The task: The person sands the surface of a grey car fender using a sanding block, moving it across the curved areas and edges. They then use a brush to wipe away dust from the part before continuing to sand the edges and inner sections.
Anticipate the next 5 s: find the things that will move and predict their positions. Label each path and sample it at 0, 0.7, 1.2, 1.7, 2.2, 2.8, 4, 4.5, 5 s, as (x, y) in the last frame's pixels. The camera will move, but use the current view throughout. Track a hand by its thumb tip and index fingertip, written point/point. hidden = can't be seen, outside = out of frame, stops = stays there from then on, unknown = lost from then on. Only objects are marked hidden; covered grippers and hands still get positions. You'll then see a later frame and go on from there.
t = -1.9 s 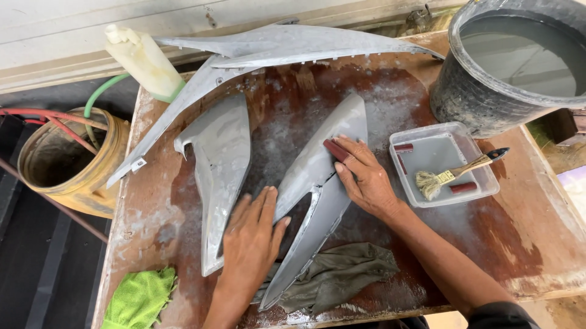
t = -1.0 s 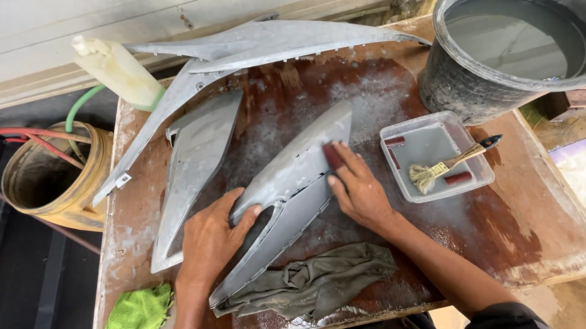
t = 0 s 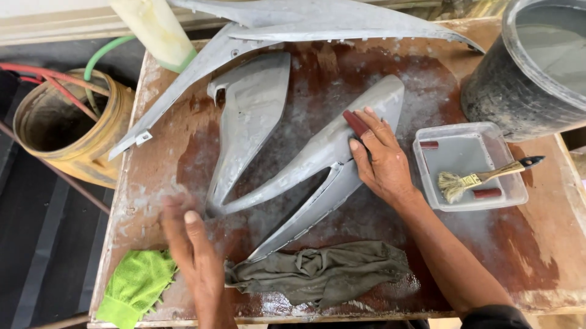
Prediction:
grey V-shaped fender panel: (319, 154) (328, 152) (349, 137) (350, 135) (348, 133) (357, 122) (341, 139) (347, 136) (353, 139)
dark red sanding block: (356, 124) (346, 138) (320, 182) (321, 181) (323, 175) (457, 136) (354, 151) (340, 167) (314, 196)
left hand: (193, 218)/(181, 196) (234, 217)/(227, 201) (280, 198)/(265, 182) (279, 196)/(266, 182) (283, 197)/(264, 180) (443, 215)/(436, 190) (259, 190)/(246, 172) (272, 195)/(269, 178) (277, 199)/(271, 179)
right hand: (353, 145)/(351, 123) (340, 161)/(340, 132) (326, 191)/(323, 164) (324, 199)/(321, 169) (325, 195)/(320, 171) (448, 148)/(453, 155) (347, 175)/(349, 146) (335, 185)/(334, 159) (318, 207)/(312, 185)

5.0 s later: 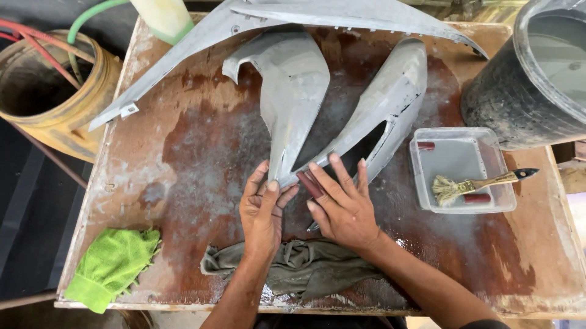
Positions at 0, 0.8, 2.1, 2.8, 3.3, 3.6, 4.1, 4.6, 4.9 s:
grey V-shaped fender panel: (355, 130) (366, 126) (365, 126) (357, 124) (357, 118) (356, 120) (359, 119) (366, 120) (361, 126)
dark red sanding block: (310, 185) (316, 182) (344, 162) (351, 153) (361, 143) (360, 144) (380, 120) (366, 142) (370, 139)
left hand: (272, 185)/(266, 164) (275, 187)/(278, 166) (286, 192)/(275, 169) (277, 191)/(268, 170) (273, 190)/(265, 170) (273, 190)/(266, 170) (286, 194)/(273, 169) (291, 195)/(277, 171) (292, 196)/(278, 171)
right hand: (314, 196)/(309, 173) (316, 199)/(309, 183) (343, 176)/(338, 161) (351, 166)/(346, 154) (363, 155)/(357, 146) (365, 154)/(360, 138) (377, 143)/(369, 150) (362, 157)/(358, 152) (365, 154)/(360, 139)

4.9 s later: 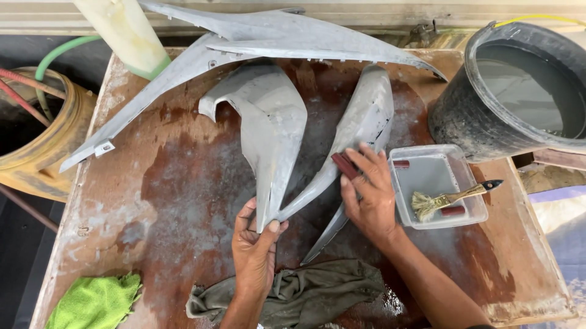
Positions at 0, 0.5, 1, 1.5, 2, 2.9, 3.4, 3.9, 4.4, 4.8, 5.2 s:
dark red sanding block: (345, 166) (323, 196) (330, 166) (319, 184) (297, 209) (299, 217) (298, 207) (336, 170) (343, 152) (349, 145) (347, 143)
left hand: (274, 226)/(258, 201) (277, 227)/(259, 201) (279, 228)/(261, 201) (282, 231)/(262, 202) (280, 231)/(261, 203) (282, 231)/(262, 201) (280, 231)/(262, 202) (272, 231)/(253, 201) (279, 227)/(280, 203) (284, 230)/(281, 212) (283, 231)/(281, 211)
right hand: (341, 181)/(335, 167) (325, 201)/(320, 187) (334, 183)/(343, 188) (332, 194)/(315, 187) (312, 217)/(297, 205) (307, 222)/(298, 220) (304, 215)/(309, 214) (336, 181)/(338, 188) (342, 167)/(335, 154) (347, 158)/(342, 159) (345, 156)/(338, 158)

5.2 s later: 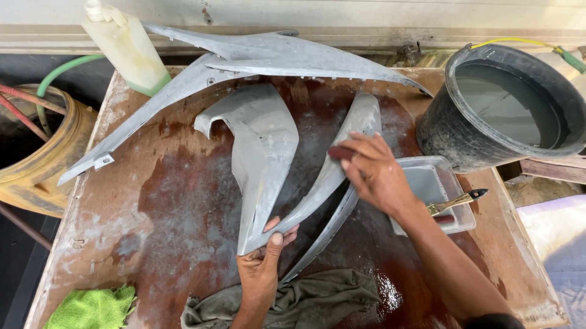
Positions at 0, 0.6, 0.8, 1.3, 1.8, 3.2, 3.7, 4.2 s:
dark red sanding block: (342, 154) (327, 170) (338, 144) (325, 163) (344, 140) (358, 154) (325, 198) (321, 208)
right hand: (339, 166)/(333, 167) (334, 176)/(322, 172) (342, 155)/(332, 154) (334, 168)/(325, 166) (343, 151)/(341, 164) (353, 171)/(347, 180) (328, 207)/(320, 190) (325, 215)/(317, 196)

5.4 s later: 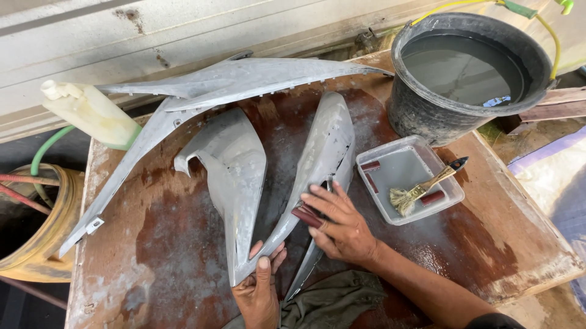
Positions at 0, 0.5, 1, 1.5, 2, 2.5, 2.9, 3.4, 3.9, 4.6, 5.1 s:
dark red sanding block: (308, 217) (311, 202) (317, 191) (319, 190) (321, 181) (310, 200) (294, 223) (300, 204) (311, 176) (299, 184) (297, 189)
left hand: (267, 262)/(261, 244) (267, 262)/(262, 243) (269, 262)/(266, 243) (269, 261)/(266, 243) (271, 261)/(266, 242) (267, 271)/(264, 244) (256, 273)/(261, 247) (255, 268)/(262, 248) stops
right hand: (314, 224)/(301, 209) (315, 213)/(305, 205) (318, 208)/(306, 195) (320, 207)/(311, 198) (320, 197)/(317, 199) (312, 215)/(300, 201) (297, 230)/(285, 225) (305, 215)/(294, 206) (315, 187)/(308, 185) (306, 192)/(300, 193) (303, 192)/(301, 197)

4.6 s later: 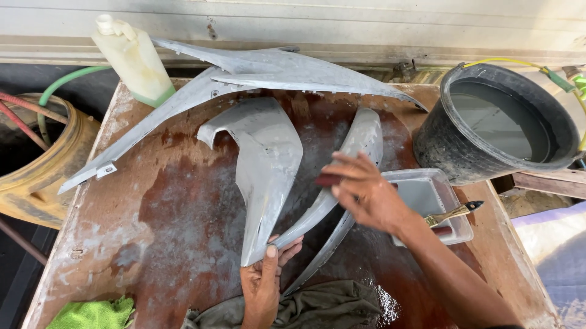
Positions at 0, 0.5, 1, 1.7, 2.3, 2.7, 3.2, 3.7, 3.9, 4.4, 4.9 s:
dark red sanding block: (329, 180) (326, 184) (328, 188) (362, 151) (363, 159) (363, 164) (345, 193) (331, 215) (321, 226) (318, 232) (304, 242)
left hand: (272, 251)/(281, 234) (273, 250)/(281, 235) (272, 250)/(281, 235) (272, 249)/(279, 233) (272, 248)/(280, 233) (274, 248)/(281, 232) (275, 247)/(282, 231) (277, 246)/(284, 231) (264, 251)/(282, 231) (236, 260)/(284, 233) (234, 264)/(286, 251)
right hand: (335, 189)/(326, 189) (332, 188)/(326, 193) (335, 194)/(325, 194) (363, 166)/(361, 178) (360, 174)/(354, 175) (359, 178)/(355, 188) (341, 206)/(335, 206) (327, 225)/(322, 223) (320, 232)/(316, 223) (315, 239)/(311, 227) (302, 246)/(297, 236)

